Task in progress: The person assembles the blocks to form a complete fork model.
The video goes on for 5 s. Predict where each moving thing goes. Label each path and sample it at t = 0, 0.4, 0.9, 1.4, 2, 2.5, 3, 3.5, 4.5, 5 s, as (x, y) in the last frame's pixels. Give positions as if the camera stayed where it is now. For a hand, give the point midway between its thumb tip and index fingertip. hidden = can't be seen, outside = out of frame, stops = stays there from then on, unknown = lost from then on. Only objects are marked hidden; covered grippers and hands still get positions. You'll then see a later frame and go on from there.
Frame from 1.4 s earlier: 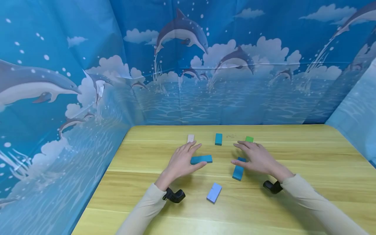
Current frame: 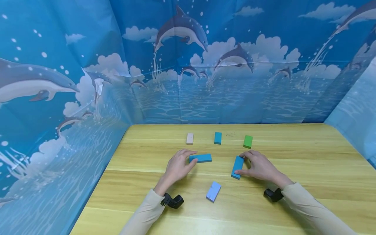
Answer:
long blue block: (200, 158) (201, 158) (201, 159) (208, 162) (211, 164) (212, 165) (214, 165) (216, 166) stops
long blue block: (238, 167) (238, 167) (238, 167) (238, 167) (238, 167) (238, 167) (238, 167) (238, 167) (237, 165) (235, 159)
left hand: (203, 156) (203, 158) (204, 159) (210, 163) (216, 167) (217, 165) (220, 166) (223, 168) unknown

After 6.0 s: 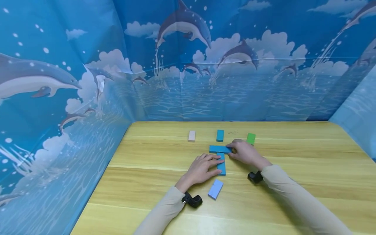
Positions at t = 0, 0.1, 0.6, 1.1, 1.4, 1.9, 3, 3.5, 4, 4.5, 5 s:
right hand: (233, 150) (232, 150) (232, 150) (233, 150) (233, 150) (233, 150) (233, 151) (233, 151) (232, 152) (225, 177) (222, 192)

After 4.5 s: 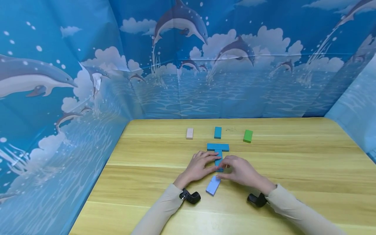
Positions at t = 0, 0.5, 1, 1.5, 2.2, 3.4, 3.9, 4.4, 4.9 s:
lavender block: (213, 185) (213, 186) (215, 187) (216, 187) (218, 187) (221, 184) (221, 182) stops
right hand: (223, 173) (220, 187) (222, 187) (220, 192) (223, 191) (227, 188) (227, 186) (229, 181) (228, 180)

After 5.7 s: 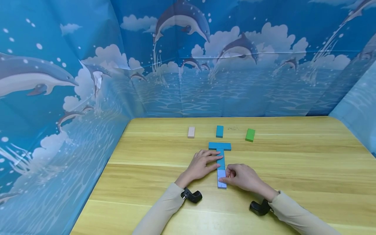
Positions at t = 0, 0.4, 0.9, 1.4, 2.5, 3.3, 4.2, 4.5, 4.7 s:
green block: (250, 135) (250, 135) (250, 135) (250, 135) (250, 135) (250, 135) (250, 134) (245, 133) (240, 134)
right hand: (230, 178) (230, 178) (230, 178) (230, 178) (231, 177) (246, 154) (255, 131) (251, 130) (245, 131)

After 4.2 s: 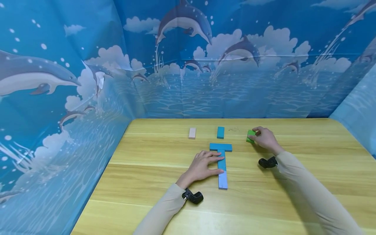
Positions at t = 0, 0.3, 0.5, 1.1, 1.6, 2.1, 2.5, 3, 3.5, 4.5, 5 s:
green block: (251, 136) (246, 135) (241, 136) (233, 136) (230, 137) stops
right hand: (256, 133) (252, 132) (247, 133) (239, 134) (236, 134) (235, 135) (236, 136) (236, 136) (236, 136) (236, 135) (232, 131)

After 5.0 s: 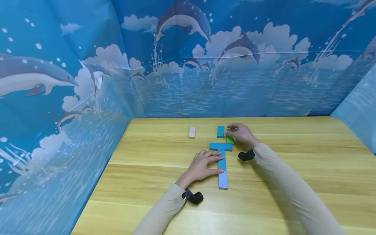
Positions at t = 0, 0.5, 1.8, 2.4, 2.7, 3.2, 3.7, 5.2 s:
right hand: (231, 130) (228, 129) (227, 134) (227, 135) (227, 135) (227, 136) (227, 136) (229, 131)

